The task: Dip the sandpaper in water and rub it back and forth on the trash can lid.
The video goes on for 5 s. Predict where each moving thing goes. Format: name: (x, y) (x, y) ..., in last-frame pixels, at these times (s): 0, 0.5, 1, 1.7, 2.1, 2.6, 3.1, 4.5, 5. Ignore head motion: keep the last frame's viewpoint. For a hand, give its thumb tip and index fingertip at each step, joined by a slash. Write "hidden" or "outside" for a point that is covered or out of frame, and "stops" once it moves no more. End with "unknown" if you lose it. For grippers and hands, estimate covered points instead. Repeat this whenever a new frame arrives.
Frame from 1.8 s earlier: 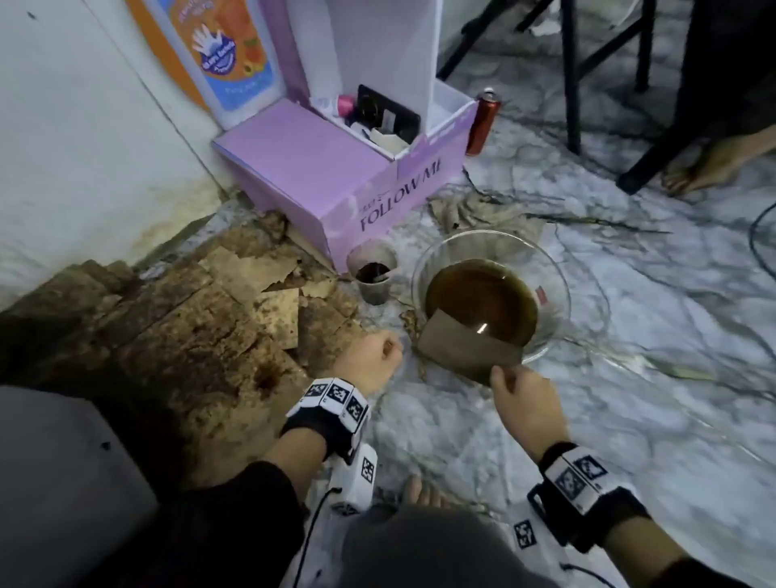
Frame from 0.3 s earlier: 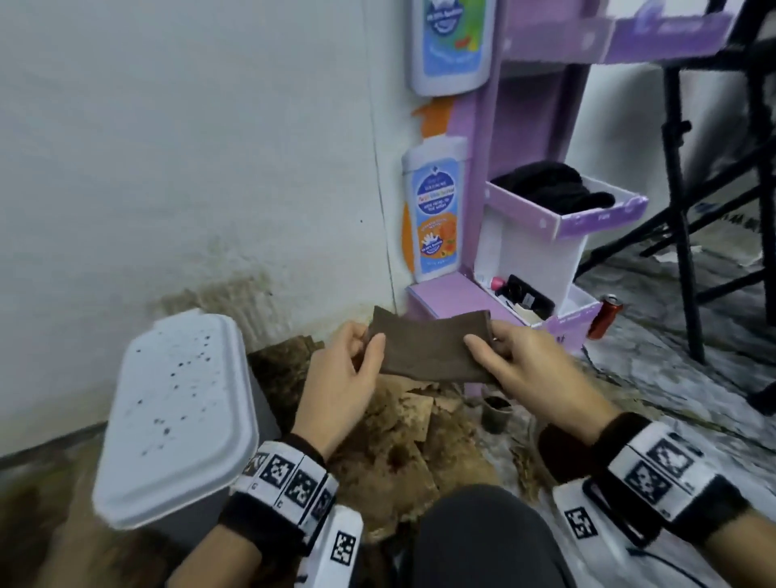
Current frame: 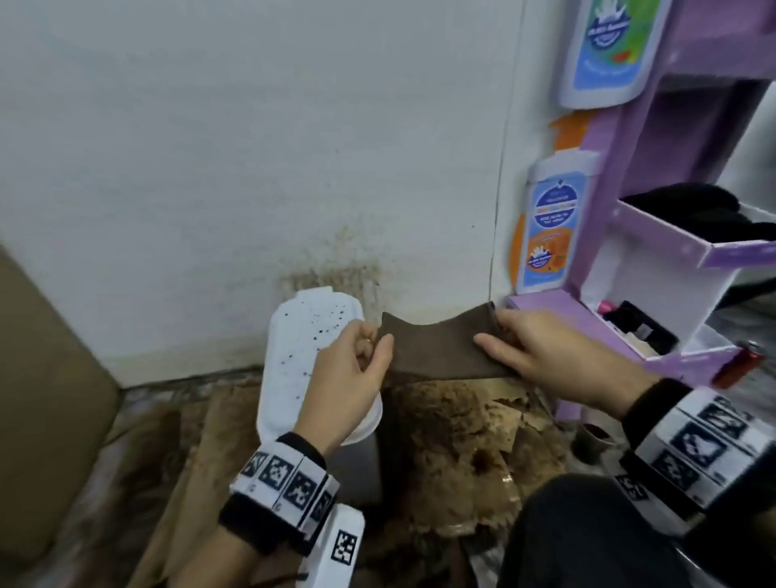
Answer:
dark brown sandpaper sheet: (438, 348) (328, 373) (318, 391) (313, 378) (327, 356) (331, 353) (336, 384) (336, 322) (336, 362)
left hand: (390, 336)/(379, 355) (279, 369)/(271, 387) (271, 382)/(259, 392) (277, 385)/(265, 364) (305, 415)/(267, 365) (311, 420)/(264, 360) stops
right hand: (476, 336)/(503, 349) (361, 359)/(386, 373) (352, 388)/(385, 396) (325, 397)/(330, 363) (325, 364)/(341, 331) (319, 360)/(328, 321) (323, 391)/(340, 343) (323, 326)/(334, 297) (327, 367)/(337, 329)

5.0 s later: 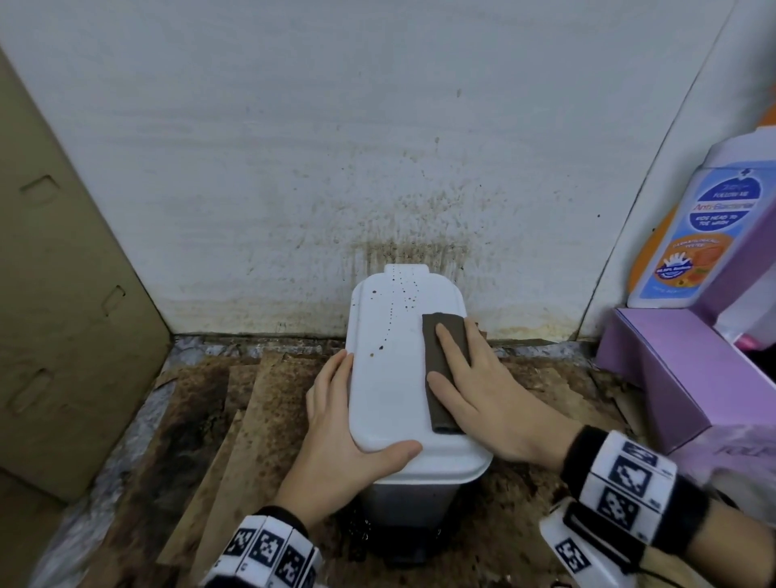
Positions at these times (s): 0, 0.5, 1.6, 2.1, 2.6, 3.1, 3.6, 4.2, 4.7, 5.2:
dark brown sandpaper sheet: (444, 370) (437, 308) (449, 391) (456, 400) (466, 404) (466, 407) (468, 396) (455, 398) (456, 400) (445, 321)
right hand: (434, 377)/(446, 325) (422, 312)/(434, 276) (437, 394)/(451, 337) (455, 398)/(453, 346) (471, 447)/(464, 355) (457, 460)/(454, 364) (477, 440)/(461, 363) (445, 422)/(472, 343) (433, 417)/(470, 340) (420, 325)/(451, 283)

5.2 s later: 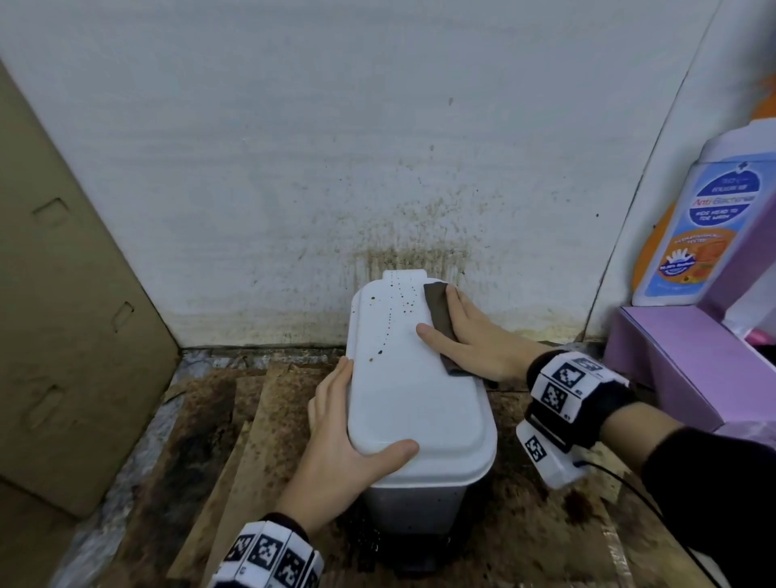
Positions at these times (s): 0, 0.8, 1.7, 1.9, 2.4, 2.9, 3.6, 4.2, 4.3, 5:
dark brown sandpaper sheet: (444, 325) (436, 318) (443, 334) (446, 378) (446, 398) (399, 395) (400, 396) (390, 388) (388, 379) (385, 316)
left hand: (414, 450)/(356, 355) (417, 454)/(359, 357) (415, 452)/(360, 357) (416, 451)/(361, 357) (335, 389)/(354, 356) (309, 379)/(352, 358) (437, 402)/(383, 344) (416, 402)/(363, 327) (414, 390)/(362, 318) (399, 328)/(369, 276)
right hand: (419, 329)/(449, 286) (413, 321)/(435, 280) (418, 326)/(442, 292) (420, 377)/(441, 326) (405, 391)/(433, 339) (320, 401)/(359, 345) (449, 382)/(442, 346) (447, 385)/(441, 345) (445, 384)/(437, 344) (440, 381)/(435, 339)

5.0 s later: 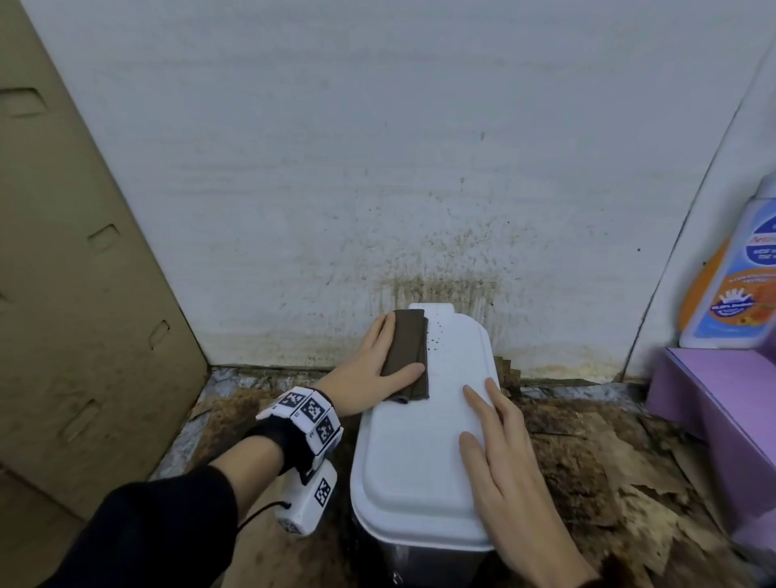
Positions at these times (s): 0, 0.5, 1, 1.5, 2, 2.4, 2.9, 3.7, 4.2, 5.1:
dark brown sandpaper sheet: (409, 353) (411, 419) (424, 432) (433, 378) (435, 332) (436, 346) (430, 410) (430, 400) (422, 451) (407, 410)
left hand: (423, 366)/(394, 310) (437, 441)/(405, 365) (446, 448)/(419, 376) (448, 381)/(438, 334) (450, 331)/(436, 297) (449, 348)/(438, 308) (451, 414)/(440, 354) (448, 408)/(435, 352) (440, 459)/(431, 387) (422, 418)/(402, 351)
right hand: (463, 430)/(460, 383) (469, 432)/(460, 390) (479, 438)/(459, 399) (472, 427)/(463, 383) (481, 432)/(477, 376) (478, 433)/(471, 377) (506, 435)/(510, 374) (487, 426)/(493, 377) (486, 426)/(486, 383) (483, 426)/(477, 387)

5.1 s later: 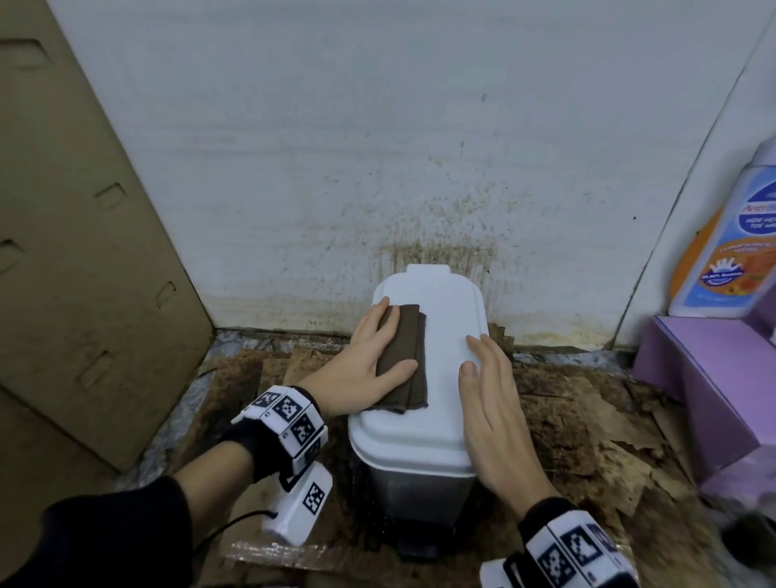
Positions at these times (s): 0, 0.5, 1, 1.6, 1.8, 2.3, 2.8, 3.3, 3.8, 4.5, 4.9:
dark brown sandpaper sheet: (400, 356) (406, 403) (448, 386) (440, 331) (435, 322) (418, 305) (407, 356) (406, 389) (454, 389) (437, 384) (442, 388)
left hand: (414, 362)/(398, 304) (425, 408)/(404, 343) (475, 394)/(455, 340) (464, 332)/(440, 293) (455, 323)/(437, 284) (436, 306)/(425, 269) (423, 360)/(407, 312) (426, 390)/(411, 336) (479, 389)/(461, 336) (403, 369)/(407, 337) (401, 371)/(409, 339)
right hand: (468, 365)/(466, 334) (478, 365)/(477, 331) (501, 361)/(511, 322) (470, 367)/(488, 327) (473, 366)/(483, 325) (475, 367)/(480, 329) (483, 367)/(481, 334) (492, 367)/(483, 335) (523, 352)/(504, 320) (424, 370)/(431, 341) (425, 389)/(441, 348)

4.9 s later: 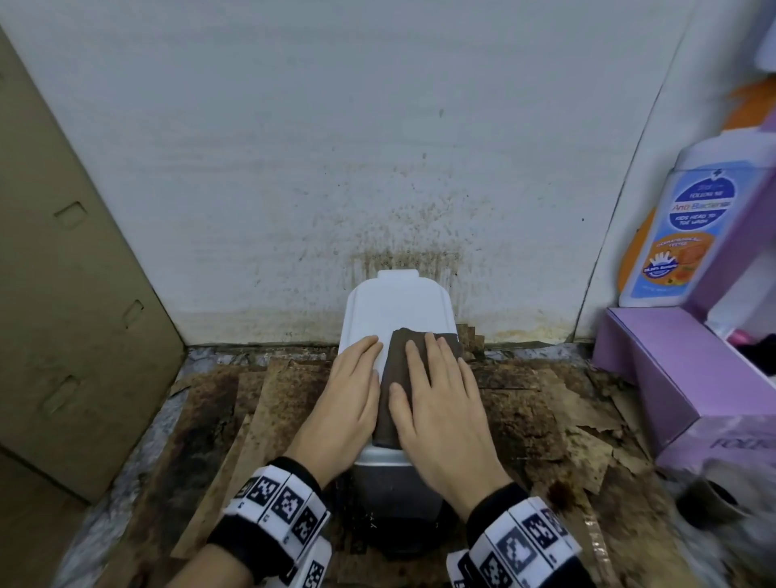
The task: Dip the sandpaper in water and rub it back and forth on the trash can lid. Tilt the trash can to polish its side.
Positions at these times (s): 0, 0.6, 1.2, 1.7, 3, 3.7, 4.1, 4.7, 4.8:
dark brown sandpaper sheet: (415, 383) (440, 373) (400, 381) (372, 394) (351, 394) (411, 455) (349, 402) (413, 456) (411, 453)
grey trash can with white lid: (398, 401) (398, 401) (359, 400) (340, 389) (336, 391) (333, 390) stops
left hand: (376, 370)/(382, 340) (391, 378)/(396, 342) (320, 391)/(370, 348) (352, 360)/(336, 330) (339, 367)/(319, 318) stops
right hand: (399, 385)/(412, 347) (443, 364)/(456, 327) (401, 367)/(419, 338) (381, 387)/(381, 357) (356, 393)/(360, 359) (419, 446)/(426, 428) (357, 397)/(361, 361) (417, 447)/(426, 430) (416, 445)/(426, 429)

